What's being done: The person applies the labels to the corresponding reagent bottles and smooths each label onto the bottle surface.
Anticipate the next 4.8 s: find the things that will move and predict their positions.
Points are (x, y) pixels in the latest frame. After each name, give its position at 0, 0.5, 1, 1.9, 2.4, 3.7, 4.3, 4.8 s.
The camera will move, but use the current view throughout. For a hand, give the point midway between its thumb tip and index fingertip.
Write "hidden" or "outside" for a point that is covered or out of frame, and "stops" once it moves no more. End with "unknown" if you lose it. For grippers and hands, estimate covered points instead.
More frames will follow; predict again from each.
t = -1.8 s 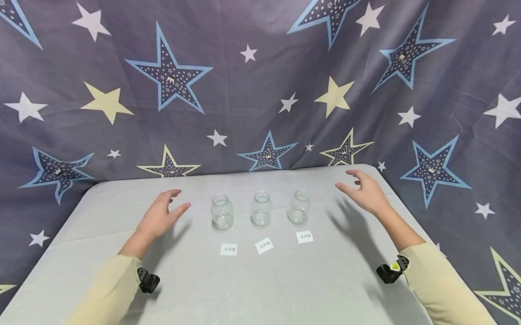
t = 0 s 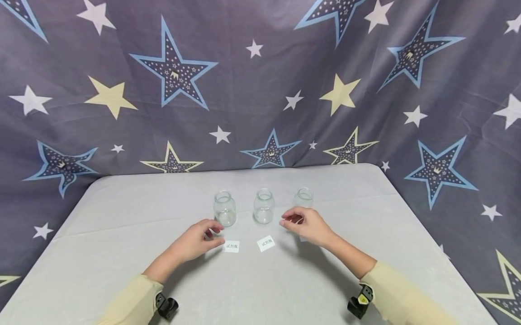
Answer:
white printed label: (232, 246) (232, 246) (232, 246) (232, 246) (231, 243) (234, 236) stops
left hand: (219, 234) (220, 240) (220, 245) (220, 245) (218, 243) (222, 242) (227, 242) (229, 242)
right hand: (277, 221) (253, 231) (237, 237) (231, 247) (232, 245) (231, 238) stops

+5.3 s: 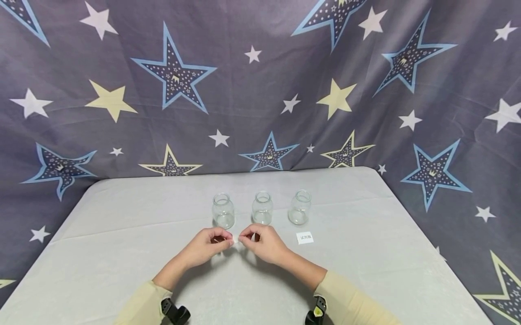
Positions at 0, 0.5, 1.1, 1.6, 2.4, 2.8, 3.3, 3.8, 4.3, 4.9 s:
white printed label: (235, 239) (238, 236) (240, 231) (244, 229) (248, 227) (248, 228) (247, 230) (247, 233) stops
left hand: (228, 242) (226, 243) (223, 243) (222, 243) (221, 244) (219, 247) (214, 249) (214, 249) (217, 246) (227, 240)
right hand: (235, 238) (239, 235) (242, 231) (246, 229) (251, 226) (251, 227) (250, 227) (250, 229) (248, 230) (244, 229)

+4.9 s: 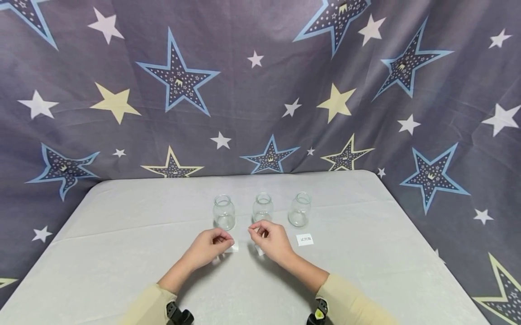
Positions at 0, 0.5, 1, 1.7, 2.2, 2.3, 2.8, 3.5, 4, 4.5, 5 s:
white printed label: (243, 234) (242, 234) (240, 235) (240, 232) (242, 236) (242, 234) (242, 235) (238, 230) (233, 227) (228, 226) (225, 225)
left hand: (227, 241) (232, 237) (232, 234) (230, 235) (232, 236) (232, 236) (231, 234) (227, 232) (222, 229) (218, 227) (215, 226)
right hand: (245, 230) (242, 232) (239, 237) (236, 240) (237, 243) (238, 241) (246, 228) (242, 231) (237, 228) (231, 226) (228, 225)

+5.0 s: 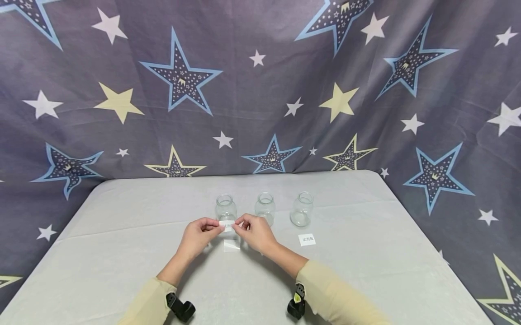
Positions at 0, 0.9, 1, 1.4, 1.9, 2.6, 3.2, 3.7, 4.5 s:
left hand: (217, 226) (215, 224) (215, 224) (215, 223) (213, 219) (213, 213) stops
right hand: (230, 225) (229, 222) (229, 221) (229, 221) (229, 221) (228, 213) stops

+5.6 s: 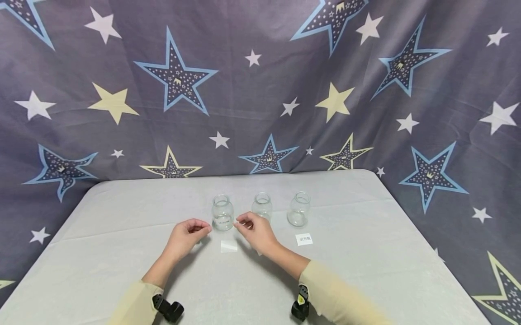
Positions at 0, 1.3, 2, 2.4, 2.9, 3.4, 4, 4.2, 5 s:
white printed label: hidden (263, 247) (264, 247) (263, 247) (262, 246) (264, 243) (266, 236) (264, 234) (264, 239)
left hand: (205, 227) (247, 241) (252, 250) (252, 250) (252, 249) (252, 247) (254, 245) (253, 243) (258, 243)
right hand: (232, 222) (265, 241) (263, 244) (263, 244) (262, 244) (265, 240) (268, 233) (268, 231) (259, 239)

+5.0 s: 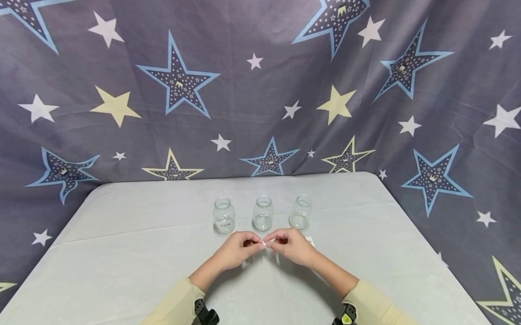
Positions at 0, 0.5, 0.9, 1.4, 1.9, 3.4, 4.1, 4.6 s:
white printed label: (265, 242) (266, 242) (265, 242) (267, 239) (270, 235) (284, 225) stops
right hand: (261, 242) (259, 244) (260, 242) (266, 238) (271, 233) (286, 223) stops

